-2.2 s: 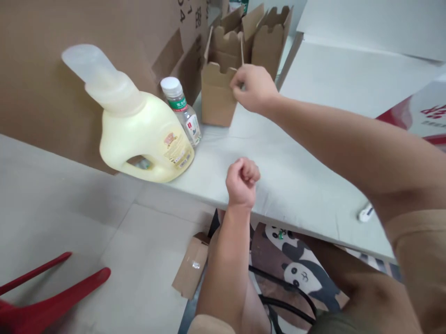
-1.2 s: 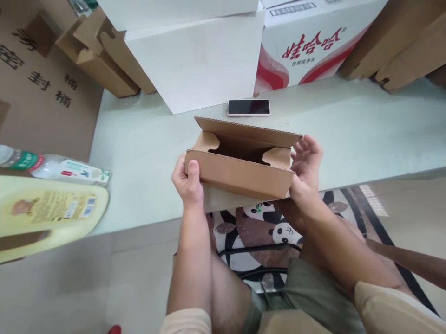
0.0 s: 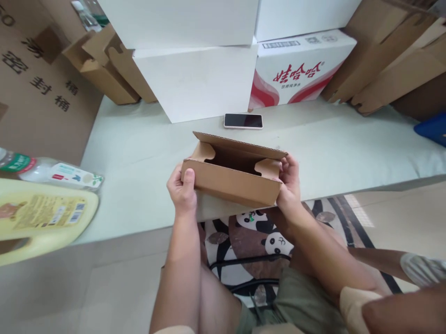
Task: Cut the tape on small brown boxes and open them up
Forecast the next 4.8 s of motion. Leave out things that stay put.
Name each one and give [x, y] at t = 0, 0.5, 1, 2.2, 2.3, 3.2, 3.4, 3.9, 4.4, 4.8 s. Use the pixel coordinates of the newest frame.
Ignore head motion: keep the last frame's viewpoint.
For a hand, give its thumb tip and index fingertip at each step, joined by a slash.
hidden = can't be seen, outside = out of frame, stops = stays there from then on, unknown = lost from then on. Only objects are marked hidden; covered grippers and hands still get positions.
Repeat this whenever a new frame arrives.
small brown cardboard box: [234, 172] [234, 177] [236, 174] [244, 156] [243, 157] [226, 175] [245, 181] [257, 189] stops
white utility knife: [278, 153] [278, 153] [278, 153] [278, 153] [278, 153] [279, 168] [314, 155] [289, 184] [279, 185] [271, 184]
left hand: [189, 169]/[194, 164] [194, 171]/[190, 157] [195, 167]/[201, 162] [230, 180]/[227, 190] [224, 176]/[219, 169] [205, 175]/[204, 157] [221, 179]/[221, 160] [238, 183]/[238, 164] stops
right hand: [272, 177]/[281, 153] [279, 183]/[268, 175] [332, 158]/[305, 166] [274, 180]/[267, 163] [269, 183]/[261, 167] [278, 168]/[276, 160] [298, 159]/[295, 147] [261, 178]/[258, 163] [257, 183]/[255, 173] [259, 182]/[249, 167]

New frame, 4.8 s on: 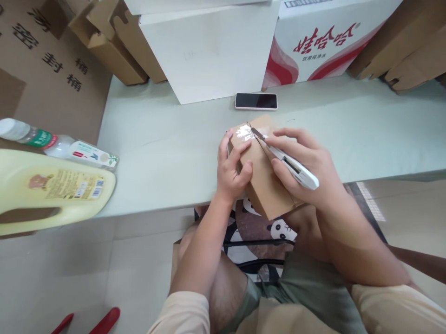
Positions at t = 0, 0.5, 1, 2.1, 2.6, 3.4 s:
small brown cardboard box: [267, 169] [271, 167] [278, 163] [243, 144] [262, 132] [252, 156]
white utility knife: [287, 161] [334, 160] [336, 133] [318, 128] stops
right hand: [272, 161]/[261, 145] [299, 163]/[288, 153] [355, 135]/[356, 138] [281, 158]/[278, 149] [289, 159]/[285, 148] [315, 147]/[303, 156]

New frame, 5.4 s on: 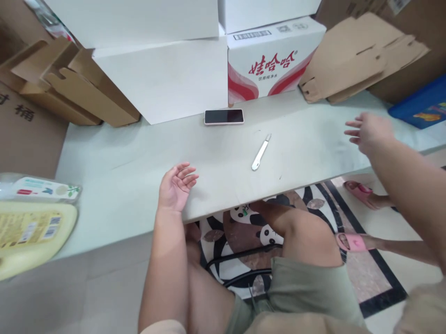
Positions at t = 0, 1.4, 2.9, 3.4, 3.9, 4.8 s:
small brown cardboard box: [101, 91] [91, 130] [221, 150] [223, 153] [209, 157] [229, 166]
left hand: [178, 167]/[186, 166] [73, 213]/[88, 208] [161, 165]/[179, 163] [207, 176]/[210, 187] [208, 187]/[209, 168] [248, 204]/[243, 183]

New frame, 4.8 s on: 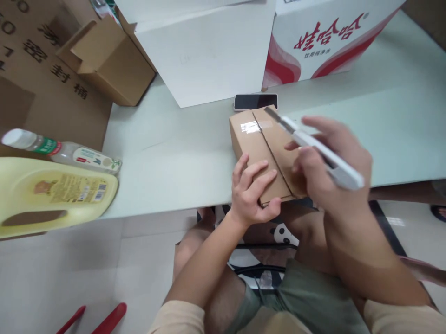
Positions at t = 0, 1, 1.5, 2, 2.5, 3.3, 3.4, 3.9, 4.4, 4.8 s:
small brown cardboard box: [266, 153] [261, 149] [260, 152] [251, 135] [230, 131] [241, 133] [243, 134] [254, 138] [246, 166] [231, 156]
white utility knife: hidden [279, 157] [313, 166] [317, 137] [294, 145] [309, 137] stops
left hand: [281, 198]/[278, 174] [281, 199]/[277, 173] [279, 200]/[273, 171] [244, 177]/[229, 149] [199, 153]/[183, 142] [206, 162]/[206, 156] [212, 164]/[209, 159] [204, 161]/[202, 171] unknown

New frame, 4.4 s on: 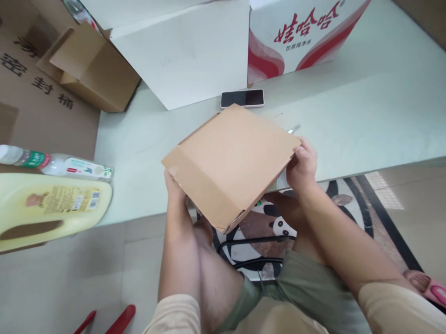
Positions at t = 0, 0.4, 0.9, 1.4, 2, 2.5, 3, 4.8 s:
small brown cardboard box: [231, 165] [219, 156] [243, 193] [240, 169] [227, 140] [413, 117] [391, 17] [391, 17]
small brown cardboard box: [94, 70] [94, 70] [94, 70] [94, 70] [94, 70] [94, 70] [94, 70] [219, 147]
right hand: [292, 146]/[283, 146] [288, 142]/[280, 137] [274, 154]/[268, 139] [308, 128]/[280, 143] [274, 153]/[278, 159] [423, 183]/outside unknown

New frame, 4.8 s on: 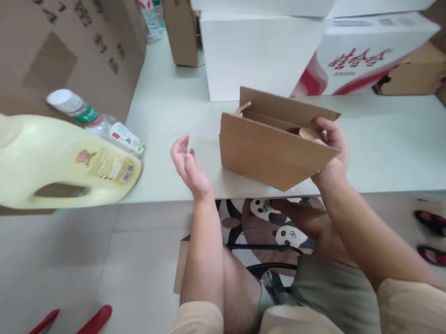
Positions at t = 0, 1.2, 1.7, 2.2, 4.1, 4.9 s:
small brown cardboard box: [275, 141] [263, 144] [285, 131] [311, 137] [312, 172] [317, 173]
white utility knife: [347, 140] [347, 140] [347, 140] [347, 140] [388, 155] [440, 169]
left hand: [185, 152]/[187, 139] [230, 132]/[229, 127] [253, 133]/[254, 143] [280, 154]/[266, 170] [291, 154]/[277, 138] [287, 154]/[275, 138]
right hand: [316, 142]/[315, 127] [330, 158]/[319, 138] [328, 162]/[326, 133] [343, 160]/[322, 143] [375, 152]/[348, 142] outside/[428, 147]

